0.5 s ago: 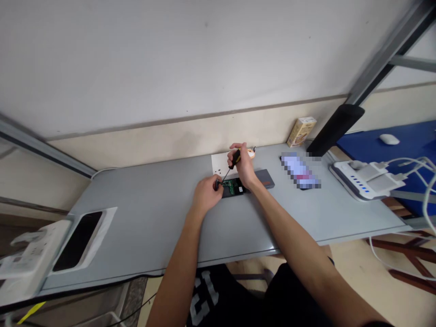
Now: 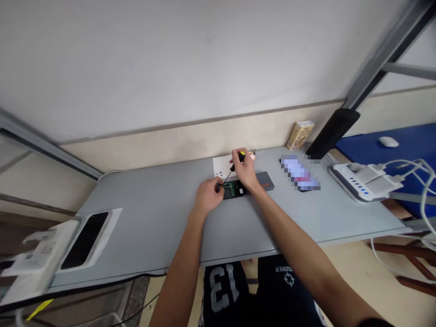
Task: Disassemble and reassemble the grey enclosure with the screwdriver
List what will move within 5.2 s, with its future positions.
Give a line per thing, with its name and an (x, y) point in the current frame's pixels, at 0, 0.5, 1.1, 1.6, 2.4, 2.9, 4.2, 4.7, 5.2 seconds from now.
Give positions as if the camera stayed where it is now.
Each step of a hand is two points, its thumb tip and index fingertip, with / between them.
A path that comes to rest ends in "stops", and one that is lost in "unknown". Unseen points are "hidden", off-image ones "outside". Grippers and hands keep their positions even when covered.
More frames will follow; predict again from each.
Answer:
black and yellow screwdriver: (234, 165) (263, 179) (254, 185) (257, 168) (242, 170) (249, 165) (248, 171) (242, 168) (239, 169)
grey enclosure shell: (265, 181) (253, 185) (244, 190) (237, 191) (236, 188) (236, 183) stops
left hand: (220, 188)/(224, 185) (224, 201)/(224, 179) (227, 203)/(224, 181) (230, 203)/(228, 182) (230, 198)/(228, 183) (226, 186)/(228, 182) stops
right hand: (233, 150)/(234, 154) (262, 193)/(254, 175) (253, 200)/(245, 183) (248, 167)/(242, 163) (246, 161)/(244, 168) (258, 153)/(252, 163) (253, 156)/(250, 167) (245, 165)/(245, 167) (243, 167)/(243, 168)

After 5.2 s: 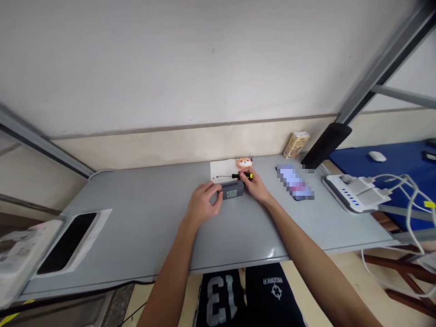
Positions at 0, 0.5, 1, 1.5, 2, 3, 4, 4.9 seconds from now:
black and yellow screwdriver: (237, 175) (240, 174) (243, 173) (247, 173) (253, 172) (263, 175) stops
left hand: (220, 193)/(222, 193) (221, 192)/(222, 192) (222, 192)/(223, 193) (220, 192)/(220, 193) (219, 191)/(219, 194) (236, 188)/(238, 187) stops
right hand: (241, 174)/(240, 174) (245, 171)/(243, 173) (249, 168)/(247, 172) (254, 165)/(250, 172) (262, 162)/(255, 169) (268, 164)/(269, 170) (269, 165)/(270, 171) (272, 164)/(272, 171)

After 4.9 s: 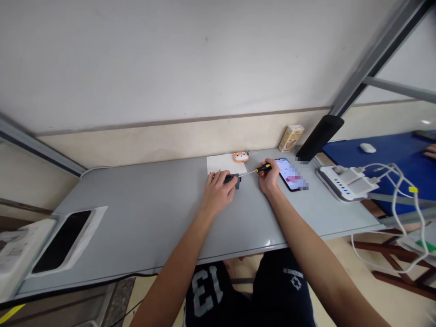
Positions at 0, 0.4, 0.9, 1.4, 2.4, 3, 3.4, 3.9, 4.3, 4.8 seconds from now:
black and yellow screwdriver: (261, 168) (245, 168) (244, 166) (241, 168) (251, 166) (254, 165) stops
left hand: (231, 184)/(236, 181) (229, 190)/(238, 181) (228, 193)/(237, 179) (228, 191)/(239, 180) (220, 188)/(224, 178) (218, 183)/(219, 180) (220, 187)/(219, 179) (227, 199)/(225, 182) (223, 187)/(222, 187) (215, 176)/(215, 190)
right hand: (267, 157)/(267, 164) (250, 158)/(248, 165) (249, 161)/(246, 165) (246, 163)/(243, 166) (263, 154)/(256, 162) (266, 154)/(260, 163) (264, 155)/(260, 162) (265, 154)/(261, 161) (266, 154)/(263, 161) (262, 155)/(260, 161)

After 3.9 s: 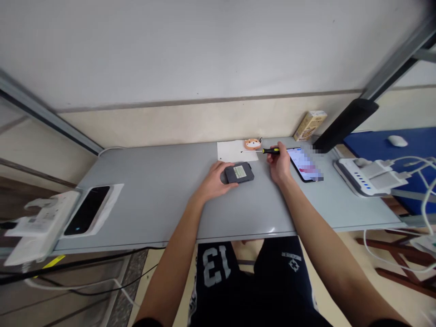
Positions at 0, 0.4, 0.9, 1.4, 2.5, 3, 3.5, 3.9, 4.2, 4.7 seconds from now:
black and yellow screwdriver: (268, 151) (269, 151) (267, 152) (258, 154) (253, 157) stops
left hand: (236, 184)/(235, 167) (233, 172)/(231, 172) (225, 161)/(224, 175) (221, 163)/(225, 162) (224, 169)/(226, 163) stops
right hand: (280, 140)/(274, 148) (281, 139)/(276, 148) (277, 140)/(273, 148) (268, 140)/(263, 150) (262, 145)/(256, 153) stops

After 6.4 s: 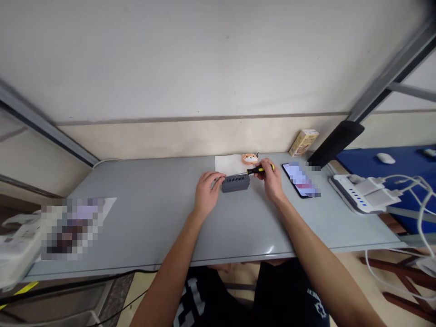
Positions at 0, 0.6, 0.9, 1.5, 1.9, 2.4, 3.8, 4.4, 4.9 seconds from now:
black and yellow screwdriver: (253, 171) (253, 171) (252, 171) (246, 170) (240, 171) (245, 167) (273, 169) (270, 169) (269, 170)
left hand: (223, 178)/(226, 177) (225, 183)/(226, 176) (224, 181)/(226, 179) (221, 183)/(224, 181) (208, 177)/(212, 171) (229, 186)/(233, 178) (232, 188)/(241, 177) stops
right hand: (263, 159)/(257, 168) (262, 159)/(257, 168) (261, 159)/(258, 169) (254, 162)/(250, 167) (245, 168)/(242, 169) (253, 164)/(248, 166) (280, 160)/(278, 166) stops

